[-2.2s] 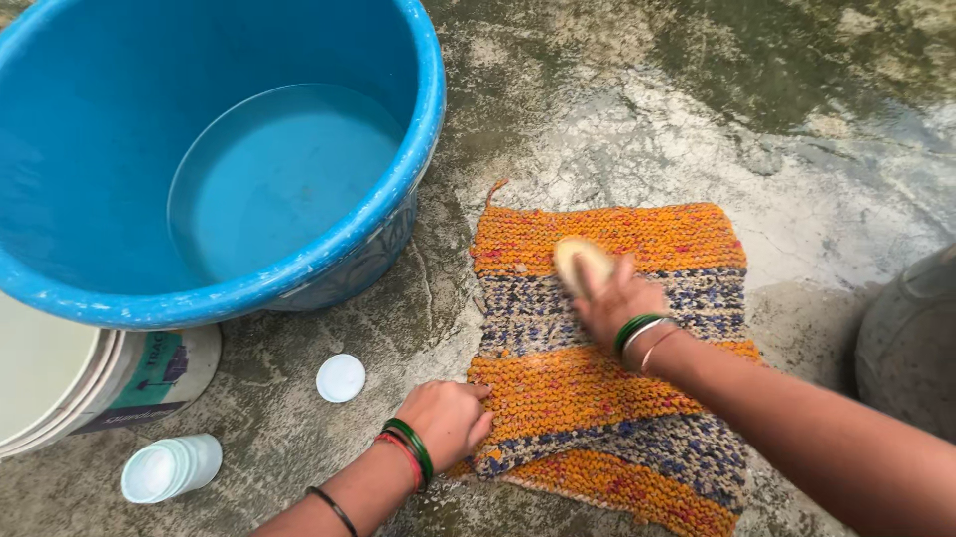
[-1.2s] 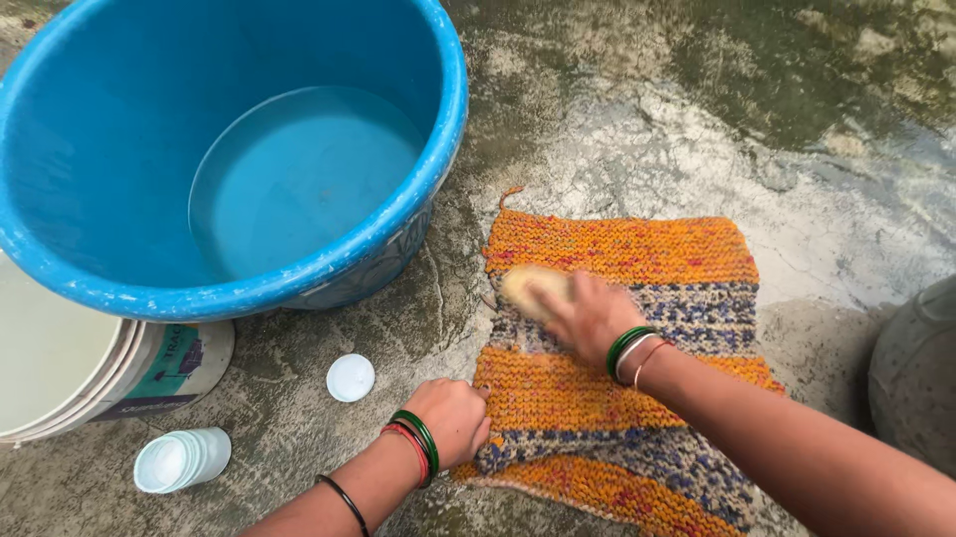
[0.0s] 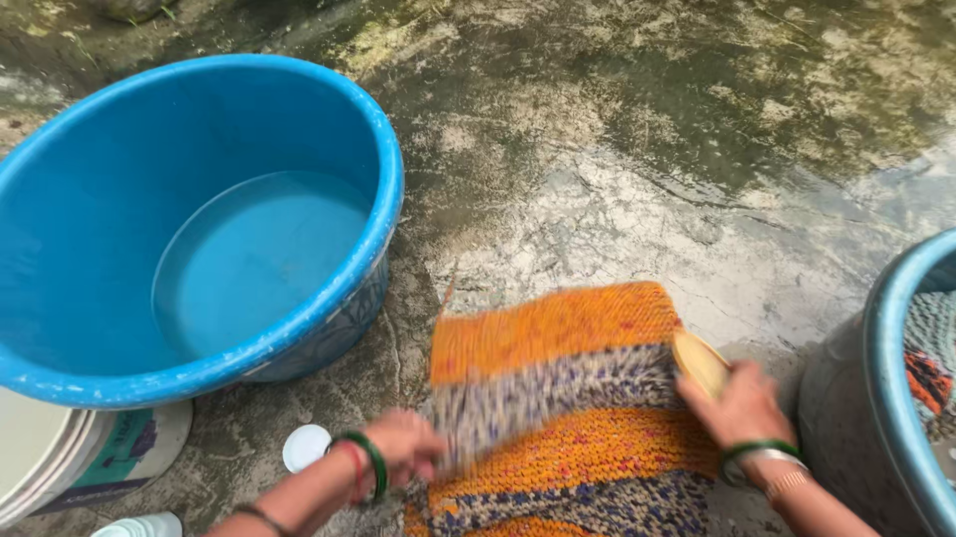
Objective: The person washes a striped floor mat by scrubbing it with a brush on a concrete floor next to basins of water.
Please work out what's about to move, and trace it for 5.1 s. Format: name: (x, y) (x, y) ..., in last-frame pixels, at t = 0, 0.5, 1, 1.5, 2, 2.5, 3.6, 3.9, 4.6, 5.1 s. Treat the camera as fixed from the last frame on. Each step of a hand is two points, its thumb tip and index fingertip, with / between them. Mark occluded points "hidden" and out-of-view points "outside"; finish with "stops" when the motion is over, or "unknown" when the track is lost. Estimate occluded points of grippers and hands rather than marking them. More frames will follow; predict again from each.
beige oval scrubbing brush: (702, 365) (477, 356) (497, 351) (552, 319) (604, 307) (571, 315) (589, 299) (522, 351) (565, 303) (566, 303)
left hand: (446, 445)/(434, 456) (465, 460)/(439, 389) (459, 465)/(428, 399) (459, 465)/(432, 400) (462, 467)/(432, 401) (462, 472)/(431, 403) (455, 468)/(427, 398) stops
right hand: (678, 383)/(729, 374) (493, 388)/(497, 350) (516, 368)/(484, 335) (570, 330)/(571, 301) (593, 331)/(583, 304) (561, 340)/(540, 317) (577, 330)/(568, 297) (535, 376)/(512, 357) (548, 324)/(545, 307) (560, 330)/(539, 306)

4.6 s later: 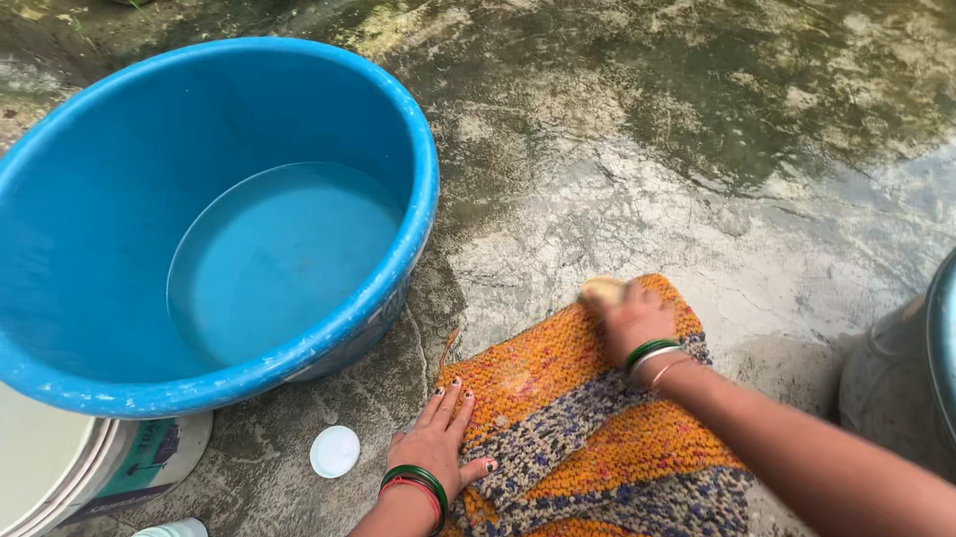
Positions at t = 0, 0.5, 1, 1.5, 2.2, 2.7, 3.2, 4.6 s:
orange and blue striped knitted mat: (597, 427) (600, 423) (602, 422) (602, 426) (610, 429) (613, 411) (585, 360) (586, 357)
beige oval scrubbing brush: (606, 297) (609, 297) (613, 314) (675, 282) (653, 306) (665, 289) (566, 318) (469, 453)
left hand: (493, 467)/(469, 398) (494, 467)/(471, 399) (494, 468)/(472, 398) (492, 467)/(468, 396) (466, 425)/(448, 411) (487, 347)/(487, 348) (505, 432)/(502, 365) (467, 501)/(436, 389)
right hand: (588, 319)/(584, 301) (603, 325)/(579, 300) (628, 341)/(598, 316) (654, 294)/(651, 281) (644, 330)/(664, 293) (652, 303)/(659, 303) (566, 350)/(578, 293) (507, 461)/(467, 432)

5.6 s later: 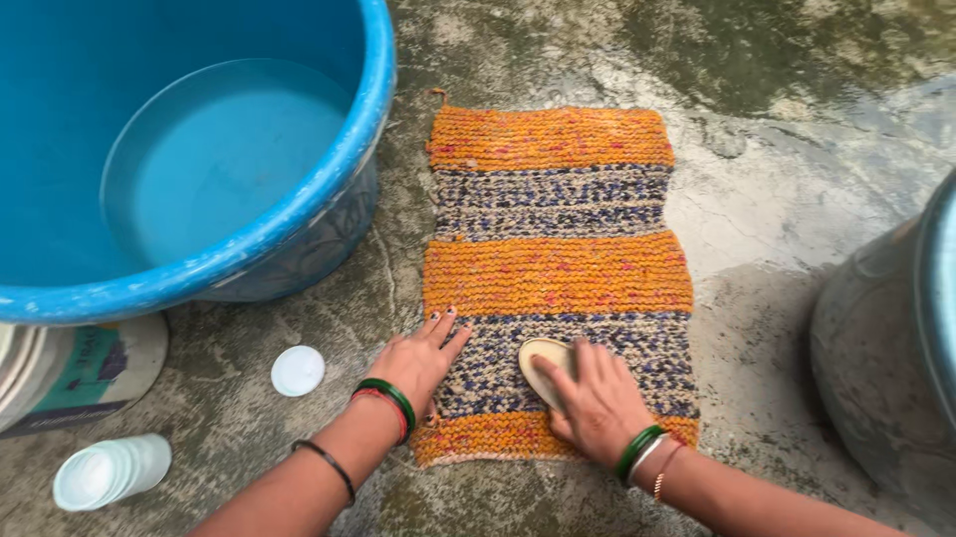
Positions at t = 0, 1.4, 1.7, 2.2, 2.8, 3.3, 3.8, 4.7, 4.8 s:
orange and blue striped knitted mat: (556, 280) (569, 262) (581, 259) (576, 256) (577, 253) (571, 257) (574, 252) (559, 266) (561, 261)
beige oval scrubbing brush: (548, 368) (698, 298) (553, 370) (498, 360) (474, 353) (493, 337) (509, 372) (621, 302) (697, 282)
left hand: (426, 413)/(467, 326) (493, 427)/(515, 390) (475, 456)/(496, 418) (468, 471)/(487, 429) (460, 463)/(486, 428) (462, 459)/(484, 424) (460, 448)/(479, 424) (492, 428)/(492, 390) (503, 429)/(502, 371)
right hand: (572, 398)/(562, 355) (672, 328)/(689, 297) (566, 398)/(561, 357) (517, 348)/(481, 337) (512, 374)/(460, 362) (521, 367)/(477, 357) (540, 379)/(494, 366) (628, 335)/(617, 317) (666, 310)/(678, 286)

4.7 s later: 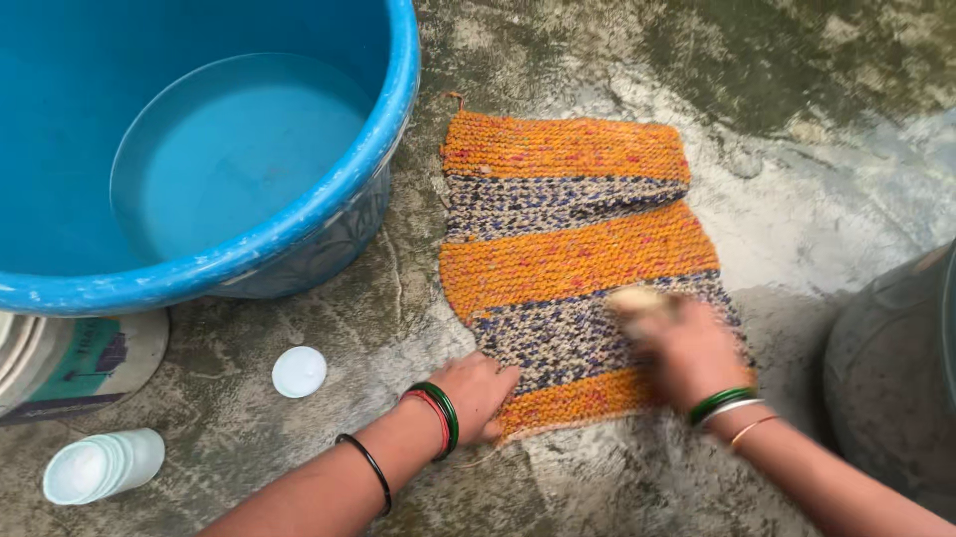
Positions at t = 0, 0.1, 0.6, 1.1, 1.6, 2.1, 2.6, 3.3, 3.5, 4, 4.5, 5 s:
orange and blue striped knitted mat: (580, 268) (582, 264) (590, 265) (599, 258) (602, 254) (604, 279) (584, 304) (590, 304) stops
beige oval scrubbing brush: (641, 309) (720, 294) (735, 294) (698, 345) (662, 317) (651, 305) (704, 337) (714, 280) (573, 361) (659, 333) (753, 322) (689, 344)
left hand: (502, 429)/(503, 390) (512, 431)/(514, 371) (510, 366)/(475, 358) (495, 370)/(484, 370) (513, 387)/(541, 338) (501, 376)/(527, 361) (496, 444)/(503, 430) (511, 427)/(522, 323) (506, 429)/(526, 324) (504, 425)/(548, 338) (506, 416)/(552, 338) (508, 405)/(585, 372)
right hand: (646, 343)/(636, 324) (686, 321)/(699, 297) (709, 317)/(722, 282) (680, 381)/(695, 340) (652, 348)/(670, 320) (651, 332)/(653, 305) (707, 364)/(709, 336) (703, 289)/(720, 287) (611, 374)/(587, 340) (697, 350)/(675, 308) (738, 361)/(726, 317) (730, 370)/(693, 326)

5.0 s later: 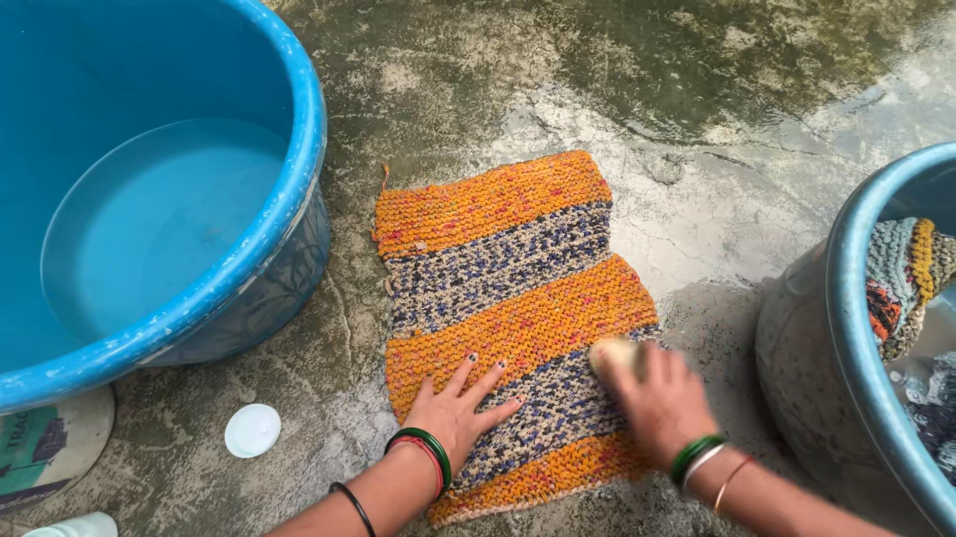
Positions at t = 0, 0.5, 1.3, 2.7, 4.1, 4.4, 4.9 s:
orange and blue striped knitted mat: (520, 331) (515, 336) (518, 331) (524, 337) (525, 381) stops
beige oval scrubbing brush: (617, 359) (664, 325) (583, 344) (598, 293) (442, 322) (468, 277) (484, 273)
left hand: (447, 446)/(520, 402) (444, 450)/(518, 403) (446, 443)/(518, 400) (410, 342)/(410, 357) (430, 445)/(394, 367) (422, 449)/(394, 373) (419, 450)/(392, 372)
right hand: (656, 379)/(619, 341) (669, 360)/(649, 320) (605, 378)/(577, 342) (579, 313)/(618, 284) (471, 336)/(464, 322) (477, 290)/(488, 283) (494, 293)/(503, 286)

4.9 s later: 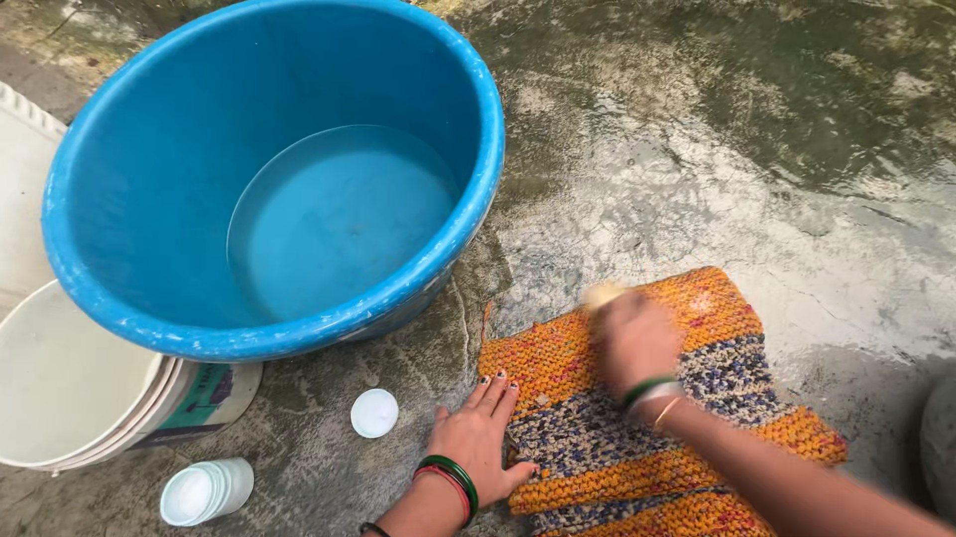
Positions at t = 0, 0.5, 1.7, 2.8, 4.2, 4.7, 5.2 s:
orange and blue striped knitted mat: (651, 430) (643, 426) (654, 418) (637, 425) (651, 407) (645, 417) (651, 411)
beige oval scrubbing brush: (606, 301) (613, 292) (584, 344) (675, 263) (501, 335) (499, 312) (481, 336)
left hand: (532, 471)/(507, 386) (529, 464)/(502, 382) (526, 460)/(507, 386) (527, 466)/(516, 388) (527, 451)/(516, 415) (536, 451)/(508, 429) (532, 447)/(499, 435)
right hand: (616, 324)/(624, 318) (621, 315)/(630, 314) (608, 369)/(596, 353) (657, 290)/(666, 285) (523, 366)/(485, 340) (509, 340)/(473, 319) (502, 355)/(471, 332)

